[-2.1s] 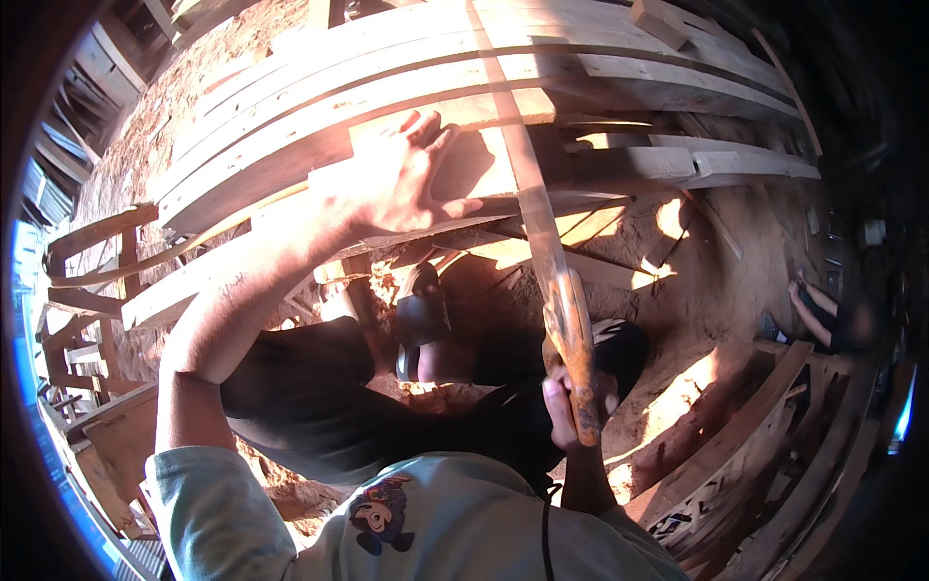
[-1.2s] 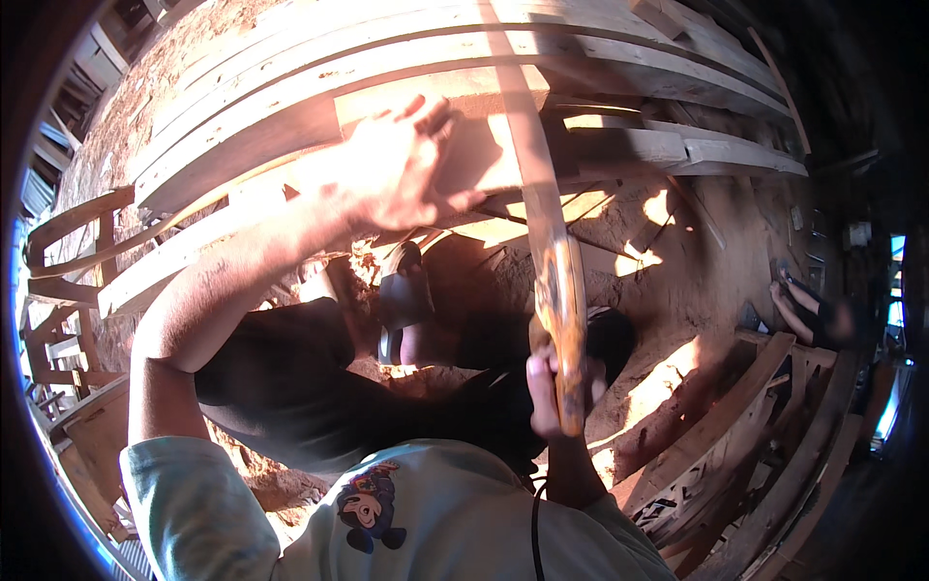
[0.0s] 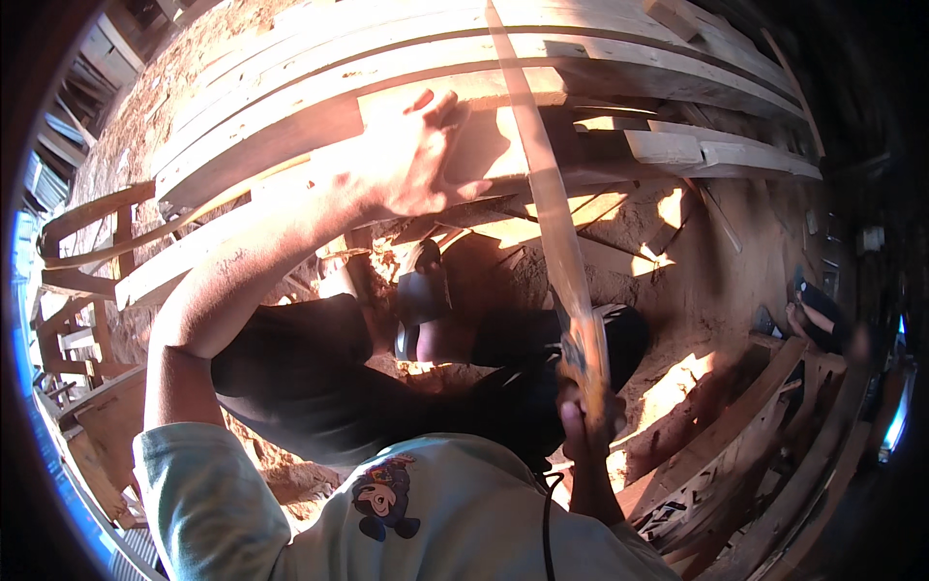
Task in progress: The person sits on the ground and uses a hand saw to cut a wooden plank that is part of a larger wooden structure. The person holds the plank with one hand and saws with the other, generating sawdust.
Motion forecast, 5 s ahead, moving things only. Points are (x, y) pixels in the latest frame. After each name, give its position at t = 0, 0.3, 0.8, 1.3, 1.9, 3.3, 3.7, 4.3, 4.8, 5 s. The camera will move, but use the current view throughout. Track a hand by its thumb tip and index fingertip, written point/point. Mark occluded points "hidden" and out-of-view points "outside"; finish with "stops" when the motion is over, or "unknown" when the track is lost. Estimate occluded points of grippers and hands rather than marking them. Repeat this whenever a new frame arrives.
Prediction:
hand saw with orange wooden handle: (560, 247) (558, 239) (541, 200) (549, 235) (554, 225) (562, 223) (564, 235) (568, 243) (573, 248) (557, 220)
left hand: (480, 184)/(467, 105) (479, 172)/(446, 99) (477, 178)/(461, 105) (466, 181)/(461, 108) (485, 197)/(476, 118) (460, 153)/(433, 84) (476, 162)/(453, 92) (464, 166)/(442, 99) (457, 155)/(433, 90) (436, 159)/(446, 105)
right hand: (577, 389)/(574, 396) (573, 377)/(575, 379) (556, 342)/(560, 347) (550, 385)/(558, 382) (545, 377)/(553, 373) (579, 368)/(575, 378) (583, 400)/(597, 383) (588, 410)/(589, 411) (598, 419)/(605, 413) (591, 398)/(597, 397)

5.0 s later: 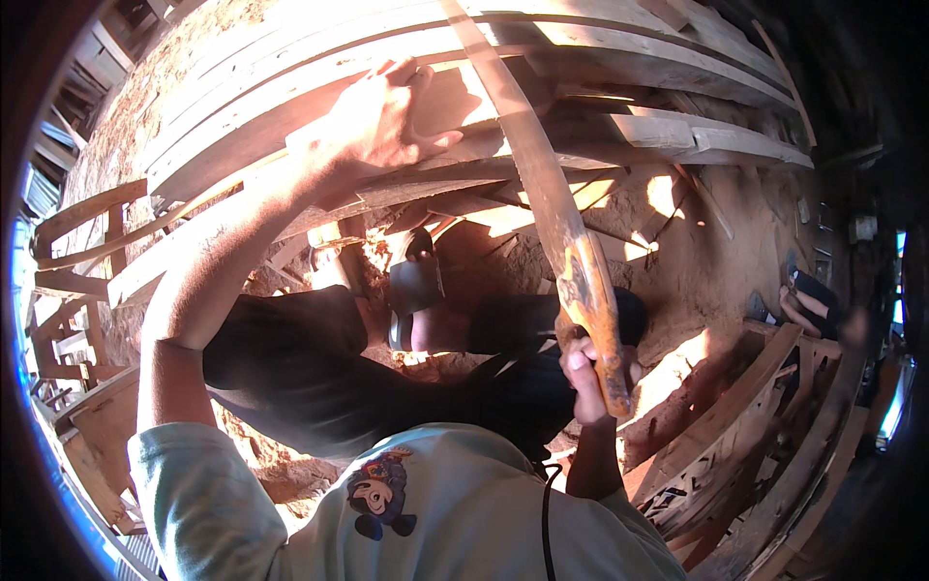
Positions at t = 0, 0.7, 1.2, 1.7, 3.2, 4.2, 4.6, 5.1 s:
hand saw with orange wooden handle: (550, 203) (551, 227) (543, 221) (554, 234) (534, 156) (550, 211) (533, 152) (567, 240)
left hand: (428, 143)/(438, 90) (454, 153)/(429, 84) (461, 164)/(442, 94) (460, 161)/(439, 91) (461, 150)/(438, 82) (458, 153)/(440, 91) (470, 159)/(450, 88) (446, 135)/(416, 76)
right hand: (588, 380)/(595, 379) (562, 393)/(567, 389) (559, 393)/(561, 395) (558, 413)/(571, 398) (550, 314)/(552, 312) (575, 369)/(572, 379) (547, 298)/(557, 303) (617, 425)/(625, 423)

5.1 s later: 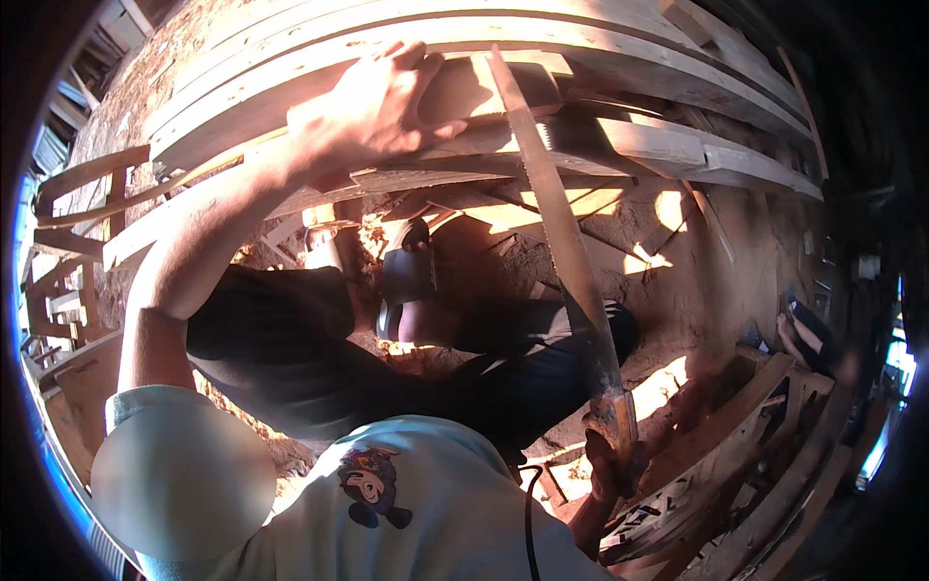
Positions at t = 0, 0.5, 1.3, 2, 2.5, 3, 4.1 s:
hand saw with orange wooden handle: (565, 247) (554, 214) (547, 213) (581, 101) (540, 95) (543, 100) (543, 131)
left hand: (450, 127)/(425, 64) (459, 143)/(446, 74) (480, 152)/(460, 81) (460, 143)/(458, 78) (469, 149)/(455, 76) (474, 152)/(458, 73) (481, 156)/(450, 81)
right hand: (596, 440)/(605, 439) (575, 395)/(584, 391) (543, 347)/(543, 350) (604, 252)/(615, 246) (573, 235)/(578, 224) (573, 256)/(575, 225) (568, 285)/(565, 281)

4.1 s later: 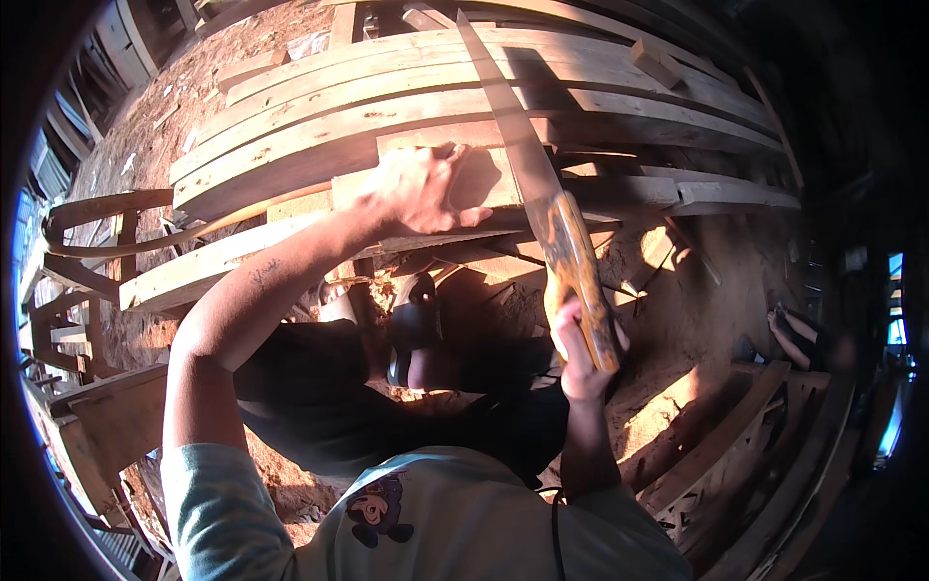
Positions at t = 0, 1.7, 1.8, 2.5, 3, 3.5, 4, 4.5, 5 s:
hand saw with orange wooden handle: (540, 193) (543, 243) (543, 251) (534, 243) (554, 235) (555, 234) (560, 230) (563, 226) (554, 223)
left hand: (488, 216)/(456, 148) (473, 220)/(455, 145) (469, 220)/(457, 143) (476, 215)/(449, 141) (488, 216)/(460, 154) (481, 214)/(453, 147) (493, 218)/(465, 146) (487, 226)/(473, 145) (478, 238)/(469, 157)
right hand: (568, 319)/(565, 316) (553, 362)/(555, 356) (554, 373)/(556, 368) (540, 385)/(554, 363) (561, 371)/(561, 367) (570, 382)/(572, 376) (571, 386)/(568, 374) (572, 372)/(571, 368) (542, 375)/(540, 374)

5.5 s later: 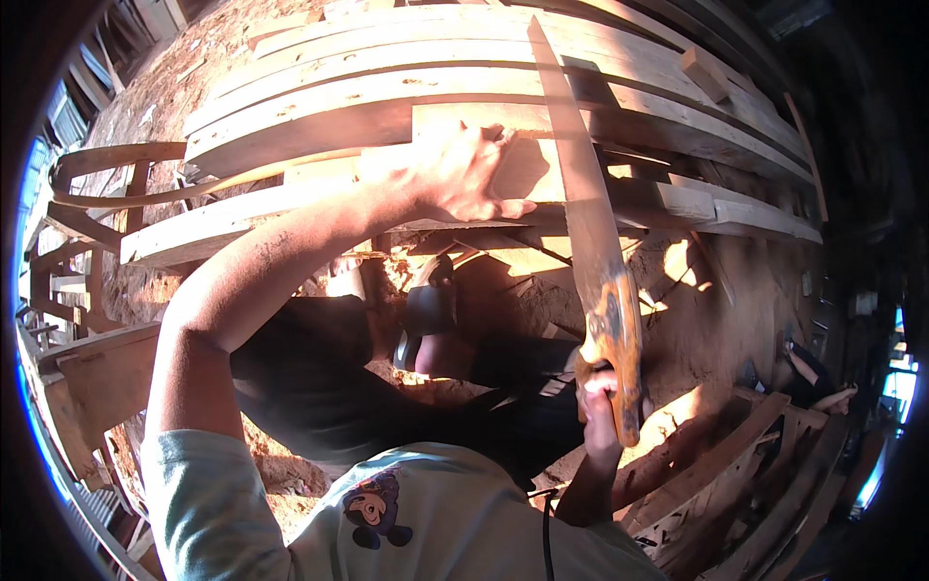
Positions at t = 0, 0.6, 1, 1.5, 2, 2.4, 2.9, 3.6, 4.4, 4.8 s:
hand saw with orange wooden handle: (592, 232) (583, 264) (575, 296) (575, 314) (574, 305) (572, 303) (583, 252) (579, 179) (591, 215) (576, 241)
left hand: (522, 210)/(511, 126) (502, 205)/(504, 128) (514, 200)/(488, 136) (519, 203)/(495, 134) (505, 187)/(503, 141) (517, 198)/(501, 125) (510, 193)/(486, 122) (516, 216)/(500, 138) (531, 210)/(486, 152) (521, 208)/(477, 136)
right hand: (596, 390)/(597, 382) (572, 433)/(576, 429) (567, 472)/(576, 462) (559, 483)/(571, 463) (559, 471)/(571, 450) (567, 473)/(573, 462) (575, 422)/(576, 419) (586, 324)/(586, 314) (570, 385)/(569, 381) (567, 395)/(568, 390)

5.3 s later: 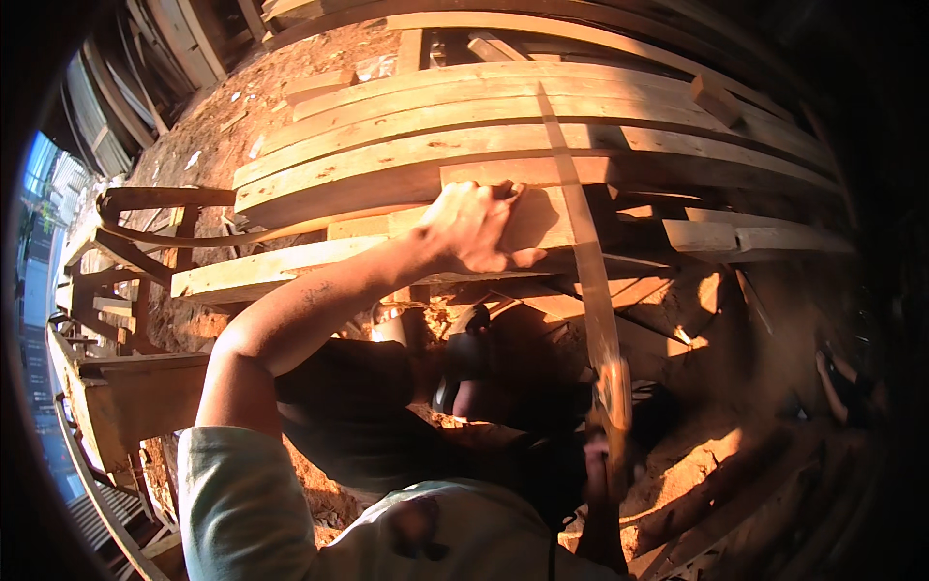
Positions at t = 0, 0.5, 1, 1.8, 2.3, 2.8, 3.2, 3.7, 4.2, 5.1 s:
hand saw with orange wooden handle: (595, 290) (582, 296) (580, 274) (597, 276) (591, 249) (592, 222) (579, 178) (589, 211) (602, 311) (600, 237)
right hand: (589, 449)/(593, 449) (578, 443)/(580, 445) (595, 454)/(596, 468) (583, 444)/(591, 452) (587, 382)/(585, 374) (596, 341)/(593, 334) (573, 299)/(578, 270) (588, 339)/(591, 314) (600, 463)/(605, 462) (598, 350)/(606, 333)

